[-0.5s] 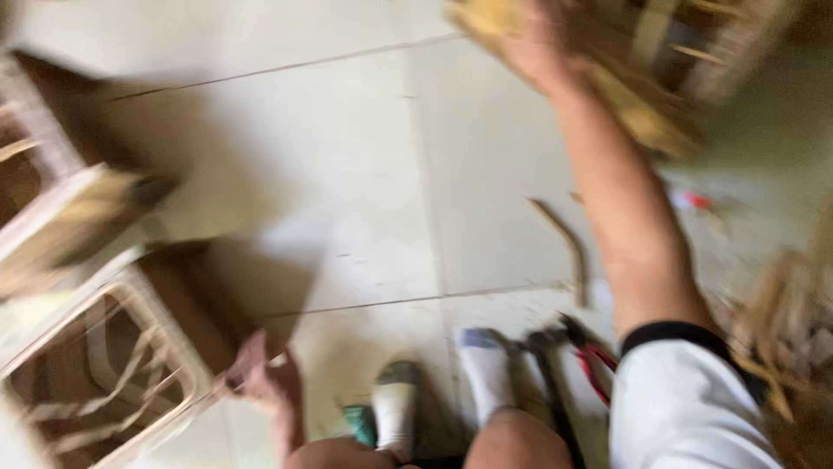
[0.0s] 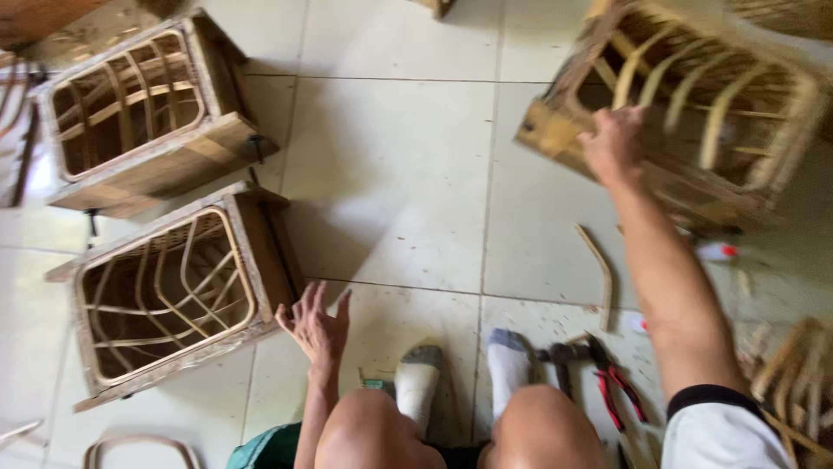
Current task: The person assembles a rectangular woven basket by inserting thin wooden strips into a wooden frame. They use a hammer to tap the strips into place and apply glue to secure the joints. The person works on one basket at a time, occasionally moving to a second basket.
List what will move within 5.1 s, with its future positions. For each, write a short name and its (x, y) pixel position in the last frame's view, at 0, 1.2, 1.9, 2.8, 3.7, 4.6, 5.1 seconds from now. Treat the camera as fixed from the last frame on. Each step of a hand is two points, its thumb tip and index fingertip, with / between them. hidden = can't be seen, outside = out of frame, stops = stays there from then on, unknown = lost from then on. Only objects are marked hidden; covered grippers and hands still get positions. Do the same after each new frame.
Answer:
woven basket in wooden frame with bent strips: (679, 104) (489, 251) (438, 254) (450, 269) (472, 253) (465, 240) (463, 241)
hammer with dark handle: (562, 371) hidden (563, 412) (531, 392) (401, 279) (382, 217) hidden
left hand: (345, 295)/(322, 284) (424, 327)/(404, 303) (386, 373)/(398, 355) (412, 360)/(407, 332) (383, 333)/(392, 317) (400, 314)/(395, 298) (399, 303)/(397, 285)
right hand: (576, 135)/(591, 121) (552, 318)/(575, 304) (544, 424)/(567, 410) (539, 415)/(539, 384) (425, 297)/(423, 280) (413, 234)/(410, 220) (413, 160)/(407, 153)

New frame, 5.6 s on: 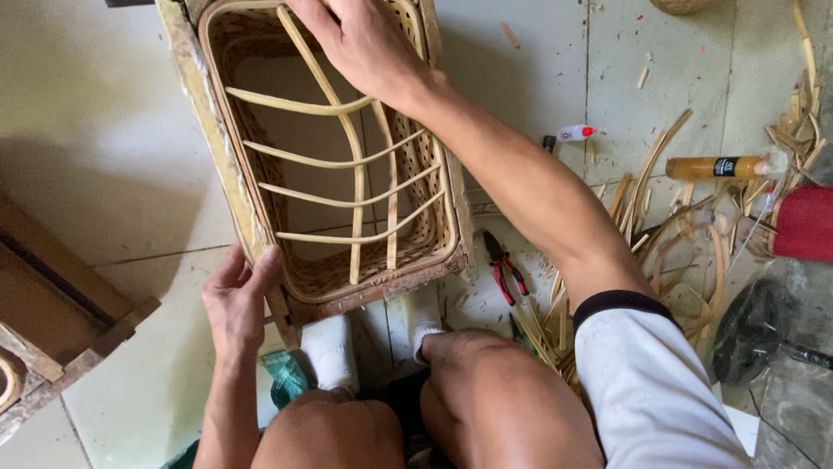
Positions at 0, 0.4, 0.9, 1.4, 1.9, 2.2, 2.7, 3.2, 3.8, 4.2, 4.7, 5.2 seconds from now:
woven basket in wooden frame with bent strips: (325, 150) (316, 148) (308, 149) (315, 162) (316, 178) (335, 188) (341, 161) (338, 149) (330, 170) (314, 178) (325, 194) (320, 173)
hammer with dark handle: hidden hidden (445, 37) (476, 180) (474, 287) (421, 301) (272, 238) (229, 116) (430, 212) (468, 325) (473, 319) (473, 319)
small glue bottle with red cap: (528, 221) (528, 221) (528, 221) (528, 221) (528, 221) (528, 221) (528, 221) (528, 221) (528, 221) (528, 221) (528, 221) (455, 105)
left hand: (271, 254)/(259, 230) (310, 317)/(283, 285) (308, 335)/(337, 305) (303, 323)/(330, 299) (309, 326)/(300, 298) (304, 325)/(265, 296) (275, 297)/(264, 268) (284, 286)/(265, 257) (319, 321)/(288, 299) (318, 309)/(300, 291) (326, 352)/(299, 320) (213, 113)/(176, 80)
right hand: outside/(302, 1) outside/(403, 3) (452, 53)/(443, 62) (481, 208)/(473, 191) (483, 310)/(481, 282) (434, 319)/(421, 287) (303, 254)/(284, 226) (264, 133)/(271, 138) (453, 246)/(451, 215) (466, 342)/(474, 321) (506, 231)/(531, 215) (446, 132)/(456, 94)

